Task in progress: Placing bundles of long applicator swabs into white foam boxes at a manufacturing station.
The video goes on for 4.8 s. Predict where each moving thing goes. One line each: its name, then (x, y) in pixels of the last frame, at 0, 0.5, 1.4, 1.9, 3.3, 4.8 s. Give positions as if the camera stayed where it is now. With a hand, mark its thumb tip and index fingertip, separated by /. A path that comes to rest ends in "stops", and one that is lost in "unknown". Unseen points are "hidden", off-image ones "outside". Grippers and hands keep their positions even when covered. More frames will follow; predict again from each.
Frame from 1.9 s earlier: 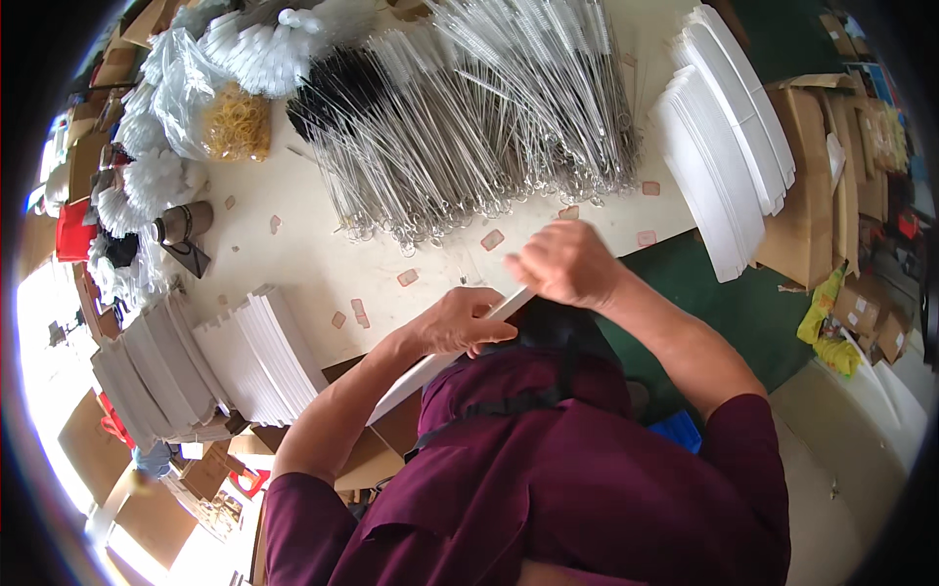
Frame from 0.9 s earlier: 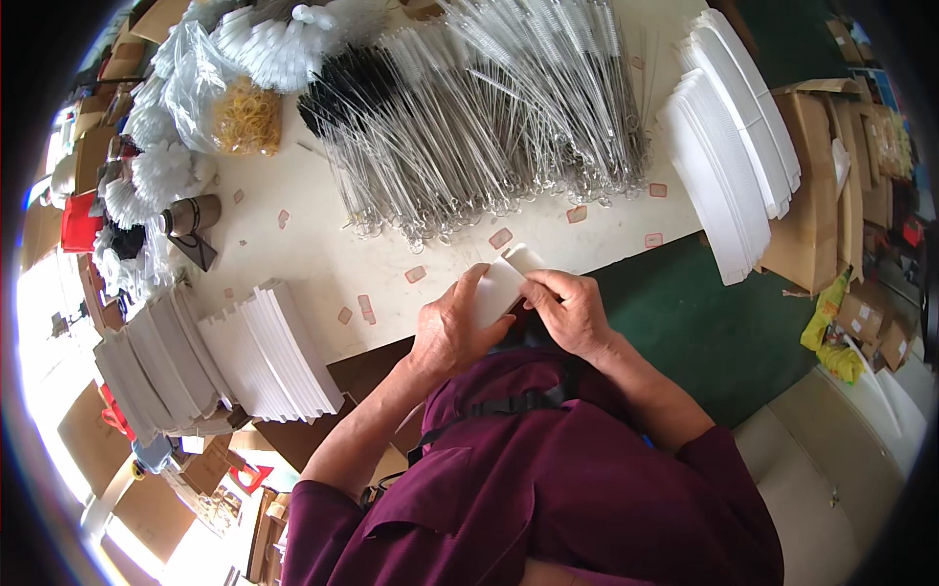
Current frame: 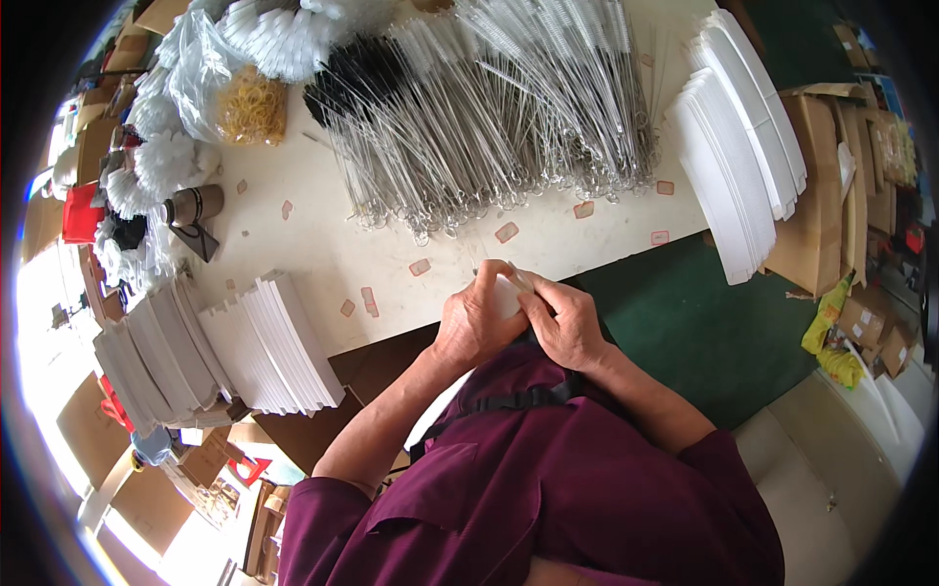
long white cardboard box: (469, 352) (490, 330) (512, 316) (507, 312) (361, 300) (374, 313)
left hand: (527, 306)/(505, 269) (530, 309)/(502, 272) (531, 320)/(508, 297) (519, 313)/(499, 282) (395, 287)/(362, 271) (361, 224)/(354, 213)
right hand: (522, 294)/(521, 278) (516, 292)/(517, 286) (525, 283)/(530, 290) (507, 317)/(510, 283) (540, 278)/(540, 284) (544, 264)/(547, 283)

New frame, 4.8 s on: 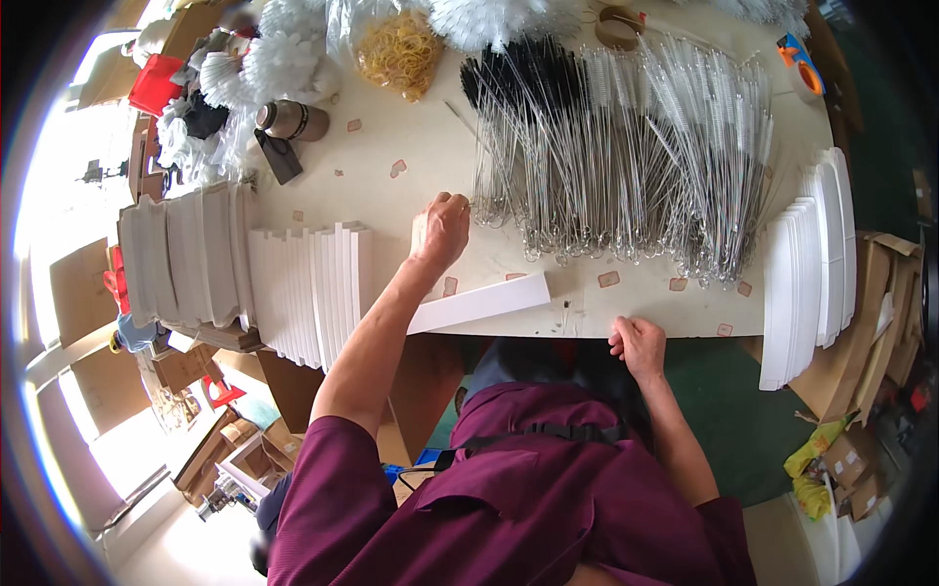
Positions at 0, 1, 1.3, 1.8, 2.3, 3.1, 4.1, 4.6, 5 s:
small bunch of long wire brushes: (481, 161) (468, 156) (477, 192) (600, 192) (737, 270) (727, 264) (702, 198) (701, 192) (650, 275)
left hand: (467, 215)/(463, 201) (465, 233)/(462, 243) (493, 308)/(480, 315) (567, 343)/(576, 325) (662, 266)/(667, 250) (675, 242)/(677, 238) (712, 106)/(717, 95) (699, 247)/(717, 237) (618, 195)/(626, 189)
right hand: (620, 318)/(615, 335) (509, 158)/(506, 160) (492, 188)/(449, 208) (607, 199)/(568, 199) (737, 276)/(719, 270) (724, 276)/(703, 276) (708, 204)/(685, 201) (718, 204)/(690, 209) (644, 247)/(623, 274)

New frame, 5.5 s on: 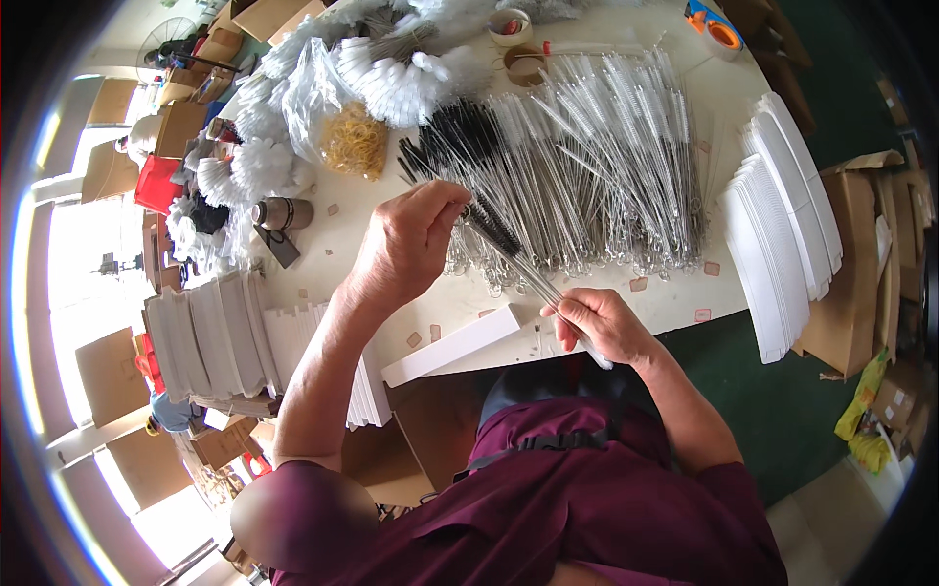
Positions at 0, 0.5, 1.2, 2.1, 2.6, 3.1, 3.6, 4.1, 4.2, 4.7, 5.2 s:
long white cardboard box: (450, 346) (450, 346) (453, 339) (384, 271) (394, 273) (402, 282) (419, 288) (459, 296) (464, 306) (473, 356) (485, 358)
small bunch of long wire brushes: (534, 278) (537, 286) (561, 279) (536, 344) (542, 340) (548, 339) (538, 332) (549, 329) (552, 329) (565, 326) (567, 322)
left hand: (454, 204)/(462, 196) (497, 309)/(509, 288) (451, 358)/(441, 332) (359, 242)/(375, 229) (377, 248)/(399, 238) (387, 251)/(412, 246) (405, 263)/(428, 256) (490, 322)/(507, 330) (520, 375)/(510, 345) (520, 364)/(523, 329) (532, 355)/(524, 322)
right hand: (561, 303)/(545, 319) (566, 310)/(558, 327) (590, 305)/(586, 329) (571, 357)/(583, 386) (577, 346)/(590, 376) (583, 341)/(600, 367) (562, 339)/(568, 361) (547, 303)/(567, 320) (552, 311)/(575, 324) (564, 295)/(593, 299) (578, 300)/(578, 301)

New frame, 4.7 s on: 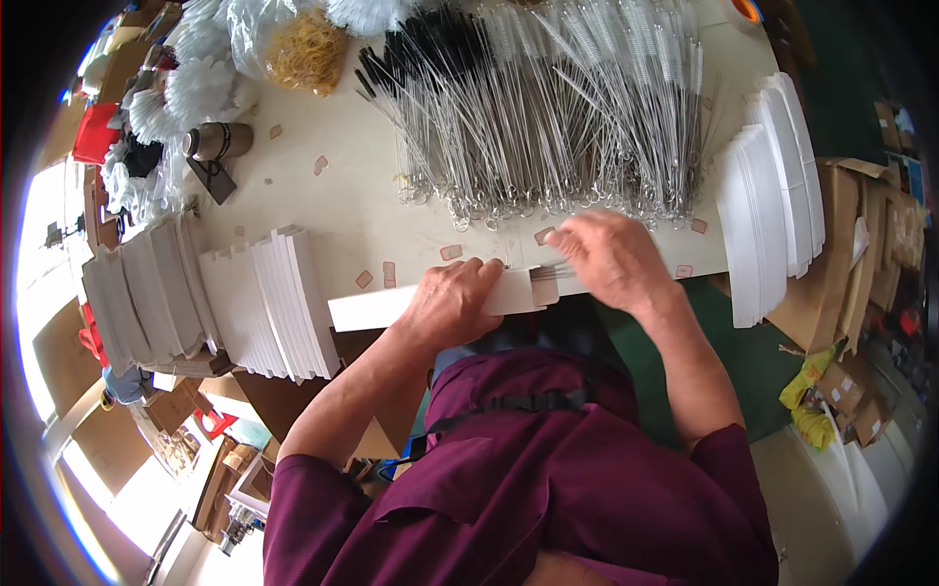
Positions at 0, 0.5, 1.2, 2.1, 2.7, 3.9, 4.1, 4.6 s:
long white cardboard box: (437, 300) (451, 303) (456, 309) (476, 307) (490, 315) (493, 342) (499, 337) (523, 317)
left hand: (489, 310)/(495, 270) (502, 300)/(495, 262) (505, 307)/(498, 263) (524, 302)/(499, 267) (532, 314)/(519, 250) (542, 329)/(533, 274) (541, 323)/(519, 274) (538, 322)/(526, 282)
right hand: (552, 236)/(581, 243) (564, 242)/(560, 242) (553, 257)/(559, 257) (537, 294)/(545, 256) (553, 285)/(534, 264) (553, 291)/(548, 282) (549, 290)/(547, 291) (547, 284)/(551, 292)

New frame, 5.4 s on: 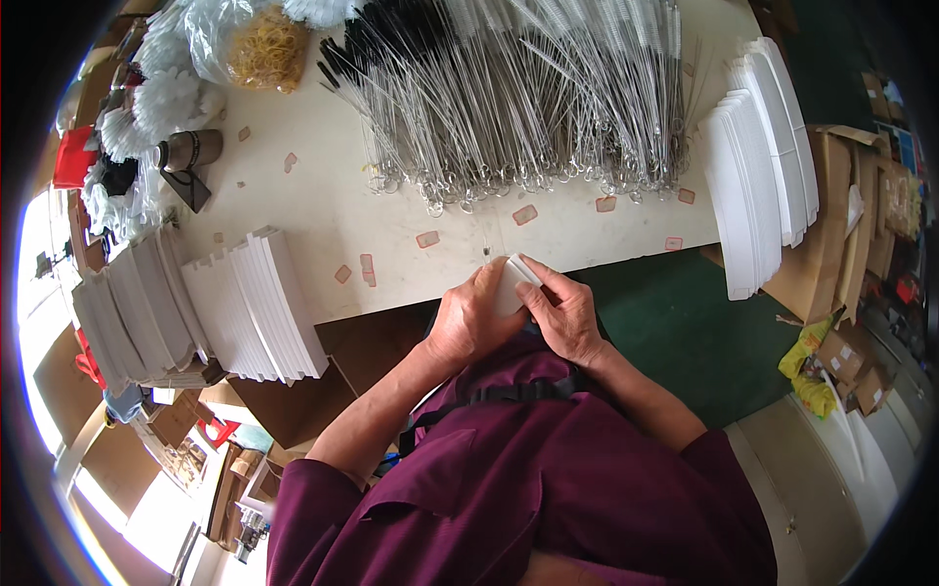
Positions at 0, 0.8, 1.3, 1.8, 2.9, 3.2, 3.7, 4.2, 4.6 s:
long white cardboard box: (499, 305) (452, 330) (296, 297) stops
long white cardboard box: hidden hidden hidden (734, 195) (716, 194) (722, 201) (626, 184) (523, 234) (501, 250)
left hand: (519, 301)/(503, 259) (496, 308)/(479, 279) (304, 269)/(290, 271) (367, 273)/(358, 250) (450, 271)/(448, 249) (451, 269)/(449, 249) (554, 281)/(566, 237) (528, 262)/(545, 208) (533, 273)/(546, 215)
right hand: (521, 285)/(521, 263) (518, 277)/(512, 253) (528, 272)/(525, 271) (702, 245)/(731, 227) (720, 256)/(745, 234) (730, 260)/(756, 237) (672, 265)/(695, 220) (614, 245)/(624, 212) (590, 230)/(589, 216)

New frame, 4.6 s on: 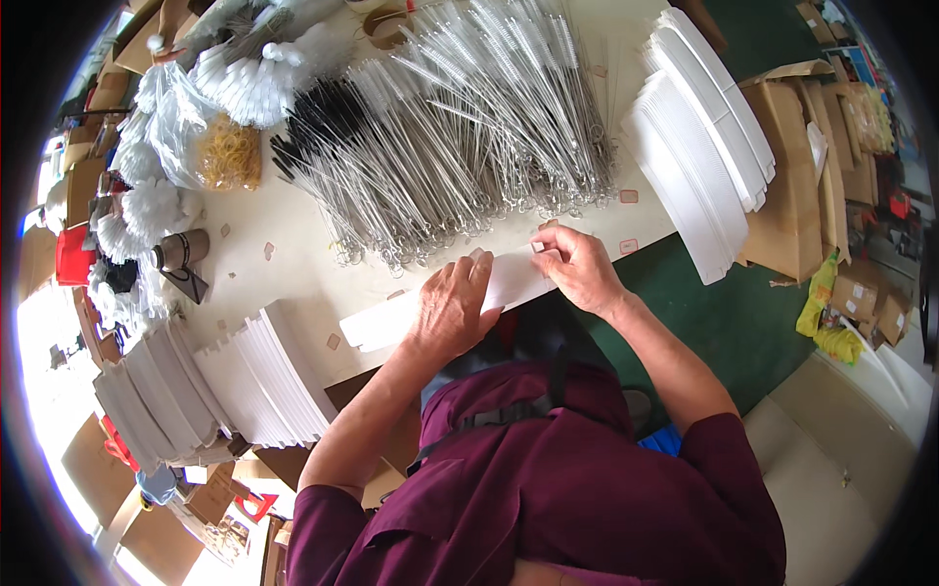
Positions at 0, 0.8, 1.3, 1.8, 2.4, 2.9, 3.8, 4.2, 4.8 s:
long white cardboard box: (455, 296) (425, 304) (433, 314) (447, 331) (469, 329) (476, 325) (488, 357) (496, 350) (449, 374)
left hand: (494, 310)/(490, 254) (471, 305)/(463, 263) (473, 316)/(467, 278) (491, 331)/(478, 293) (477, 351)/(463, 310) (472, 351)/(462, 334) (464, 374)/(448, 382) (427, 389)/(421, 392) (507, 354)/(502, 363)
right hand: (535, 257)/(532, 244) (508, 278)/(512, 272) (508, 279)/(507, 290) (498, 326)/(487, 286) (494, 344)/(488, 300) (480, 336)/(501, 320) (516, 297)/(541, 307) (548, 278)/(572, 289) (481, 302)/(512, 306)

